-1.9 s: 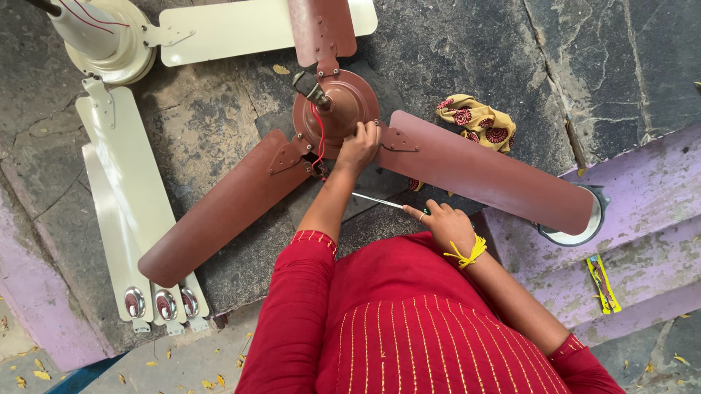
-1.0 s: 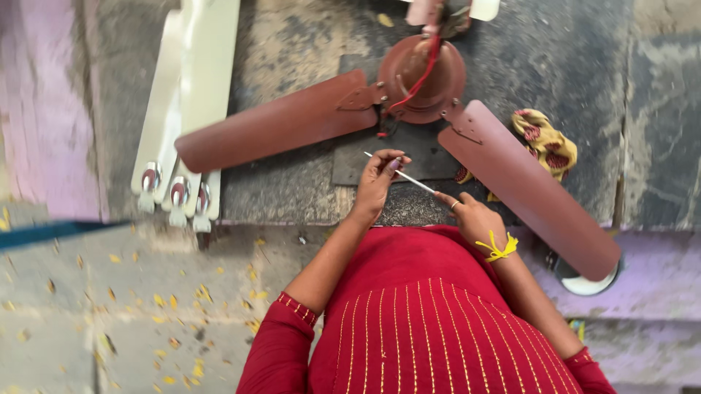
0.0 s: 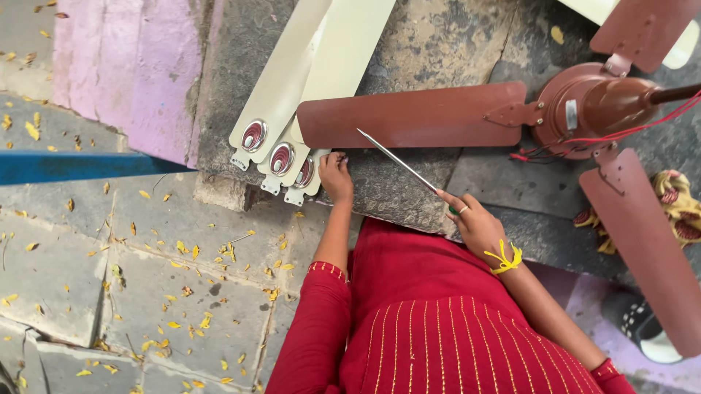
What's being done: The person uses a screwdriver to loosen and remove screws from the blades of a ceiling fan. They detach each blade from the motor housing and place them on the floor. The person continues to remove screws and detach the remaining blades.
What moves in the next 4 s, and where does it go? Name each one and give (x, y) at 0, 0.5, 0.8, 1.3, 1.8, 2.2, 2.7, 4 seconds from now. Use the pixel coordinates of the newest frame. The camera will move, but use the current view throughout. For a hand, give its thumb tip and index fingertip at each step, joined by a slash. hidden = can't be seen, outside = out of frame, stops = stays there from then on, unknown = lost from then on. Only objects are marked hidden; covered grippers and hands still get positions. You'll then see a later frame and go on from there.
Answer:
green-handled screwdriver: (423, 181) (448, 201) (497, 227) (668, 219) outside outside outside outside
brown ceiling fan: (586, 112) (586, 112) (586, 112) (586, 112) (597, 95) (582, 91) stops
left hand: (344, 161)/(343, 156) (370, 168)/(354, 157) (469, 209)/(472, 199) (591, 197)/(590, 191) (573, 148)/(580, 133) (561, 153)/(570, 134) stops
right hand: (452, 216)/(441, 191) (474, 237)/(468, 215) (517, 263)/(519, 243) (646, 224)/(666, 208) outside outside outside outside

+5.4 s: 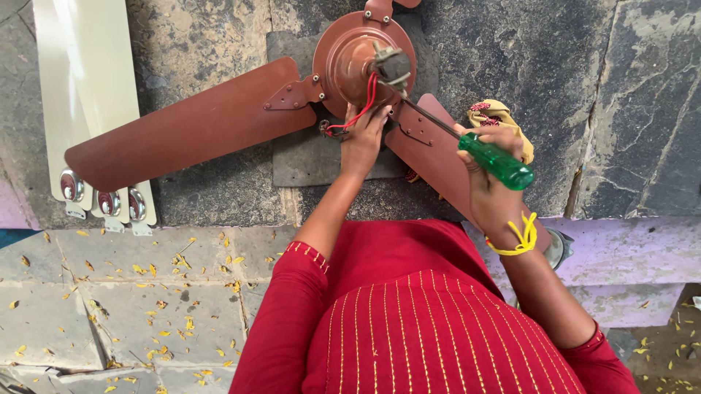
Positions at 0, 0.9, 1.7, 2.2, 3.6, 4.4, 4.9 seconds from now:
green-handled screwdriver: (467, 142) (464, 141) (458, 133) (460, 113) (447, 121) (460, 126) (470, 129)
brown ceiling fan: (364, 63) (361, 60) (357, 67) (362, 63) (359, 58) (384, 43) (380, 37)
left hand: (385, 121)/(388, 106) (411, 112)/(428, 100) (439, 118)/(434, 106) (436, 97)/(430, 88) (429, 100)/(425, 88) (433, 84)/(436, 80) (432, 75)/(428, 71)
right hand: (459, 152)/(478, 141) (542, 124)/(502, 147) (505, 80)/(507, 87) (457, 66)/(465, 60) (460, 109)/(464, 95) (449, 151)/(449, 137) (464, 159)/(446, 133)

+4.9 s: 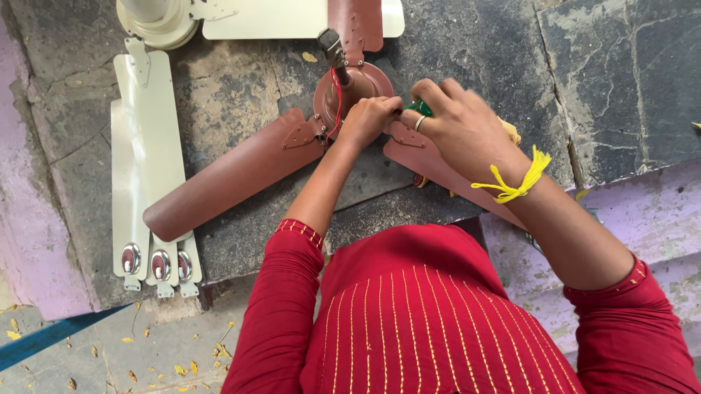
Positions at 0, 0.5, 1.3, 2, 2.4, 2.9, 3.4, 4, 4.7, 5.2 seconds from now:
green-handled screwdriver: (421, 107) (414, 120) (519, 121) (510, 118) (504, 128) (503, 128) (437, 167) (308, 239) (284, 235) (377, 210)
brown ceiling fan: (353, 98) (351, 97) (356, 111) (359, 120) (357, 119) (355, 121) (355, 121) (355, 121) (355, 121) (365, 118)
small metal screw: hidden (388, 113) hidden hidden hidden (389, 126) (369, 194) (250, 265) (238, 259) hidden
left hand: (399, 111)/(394, 109) (379, 108)/(384, 91) (386, 125)/(387, 124) (388, 141)/(393, 133) (388, 130)/(384, 134) (391, 128)/(389, 138) (366, 196)/(366, 191) (252, 259)/(249, 262) (245, 258)/(235, 257) (251, 239)/(228, 214)
right hand: (426, 131)/(405, 116) (436, 138)/(423, 136) (553, 130)/(566, 122) (534, 125)/(544, 113) (532, 136)/(540, 125) (529, 135)/(537, 124) (467, 169)/(469, 165) (332, 240)/(326, 238) (305, 242)/(295, 237) (358, 218)/(366, 202)

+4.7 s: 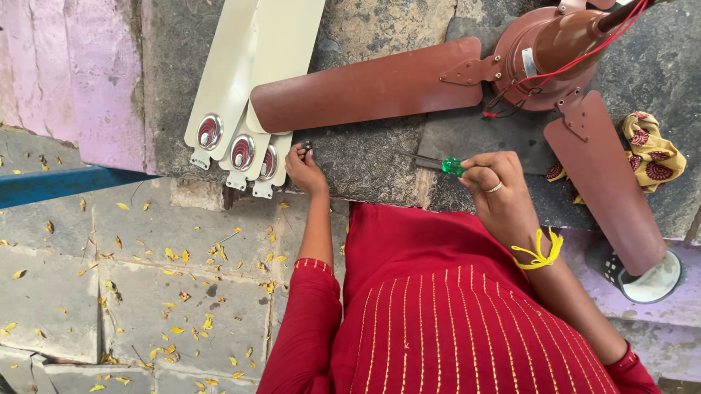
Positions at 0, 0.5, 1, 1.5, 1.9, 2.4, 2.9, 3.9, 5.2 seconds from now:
green-handled screwdriver: (447, 165) (582, 191) (606, 142) (575, 122) (604, 168) outside (691, 132) (462, 105) (698, 89)
brown ceiling fan: (545, 58) (553, 70) (536, 74) (531, 75) (538, 64) (556, 60) (556, 60) (556, 60) (551, 52)
brown fan blade: (606, 182) (606, 182) (620, 197) (601, 204) (609, 200) (629, 177) (373, 64) (251, 95) (251, 130)
left hand: (310, 153)/(301, 147) (334, 138)/(333, 101) (397, 88)/(384, 59) (394, 69)/(380, 76) (409, 60)/(399, 55) (525, 153)/(513, 118) (338, 116)/(338, 108) (231, 80)/(220, 78) (415, 212)/(416, 170)
right hand: (463, 183)/(470, 174) (548, 188)/(573, 176) (582, 145)/(609, 130) (556, 127)/(576, 114) (541, 146)/(562, 117) (627, 151)/(607, 120) (597, 115)/(681, 86) (436, 114)/(449, 96) (666, 63)/(692, 65)

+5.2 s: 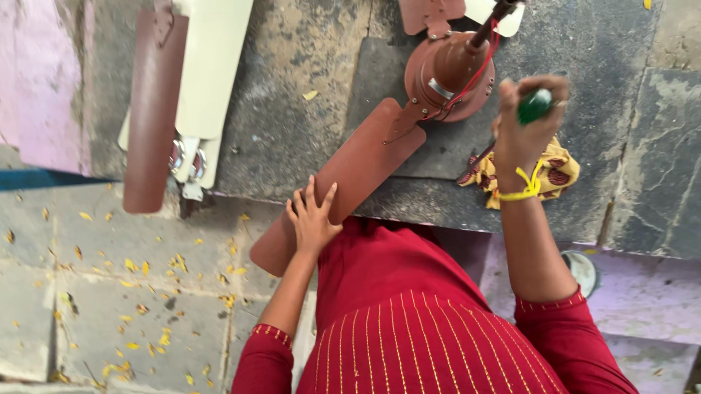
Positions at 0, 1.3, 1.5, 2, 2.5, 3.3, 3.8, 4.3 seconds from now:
green-handled screwdriver: (532, 107) (430, 263) (415, 251) (421, 260) (432, 256) (508, 257) (486, 212) (575, 261)
brown ceiling fan: (449, 77) (459, 97) (468, 88) (467, 87) (458, 88) (474, 91) (469, 85) (523, 97)
left hand: (339, 224)/(334, 182) (354, 226)/(342, 209) (362, 230)/(350, 215) (382, 230)/(366, 215) (392, 228)/(374, 214) (451, 242)/(434, 234) (436, 239)/(421, 228) (380, 178)/(378, 171)
right hand: (505, 85)/(527, 87) (407, 207)/(433, 194) (408, 195)/(419, 196) (411, 214)/(415, 214) (418, 210)/(421, 210) (473, 216)/(481, 220) (465, 215)/(479, 208) (573, 250)/(557, 251)

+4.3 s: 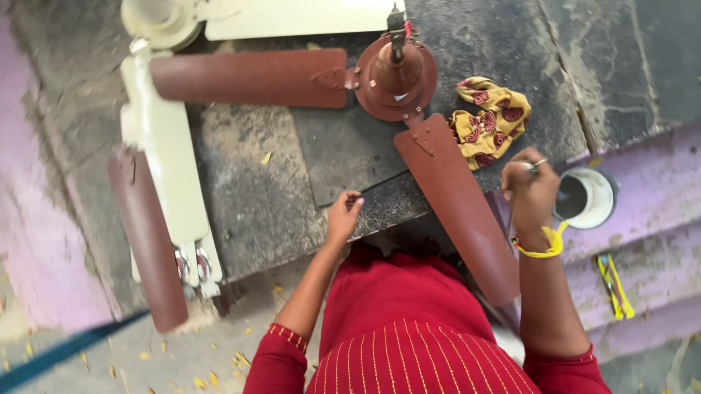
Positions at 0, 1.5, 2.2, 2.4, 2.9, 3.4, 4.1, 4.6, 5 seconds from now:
green-handled screwdriver: (526, 172) (386, 69) (384, 75) (387, 75) (366, 64) (374, 56) (414, 38) (402, 48) (397, 45)
brown ceiling fan: (395, 79) (354, 22) (356, 25) (356, 25) (357, 21) outside outside outside outside
left hand: (360, 200)/(356, 195) (371, 111)/(370, 100) (370, 112)/(367, 103) (371, 113)/(367, 103) (369, 110)/(369, 100) (354, 96)/(351, 90) (382, 84)/(394, 73) (383, 81)/(387, 73) (383, 80)/(382, 70)
right hand: (513, 164)/(510, 172) (409, 90)/(417, 88) (402, 98)/(411, 97) (404, 98)/(413, 97) (364, 88)/(374, 87) (385, 70)/(392, 72) (410, 42)/(406, 48) (402, 39)/(405, 21) (380, 27)/(376, 22)

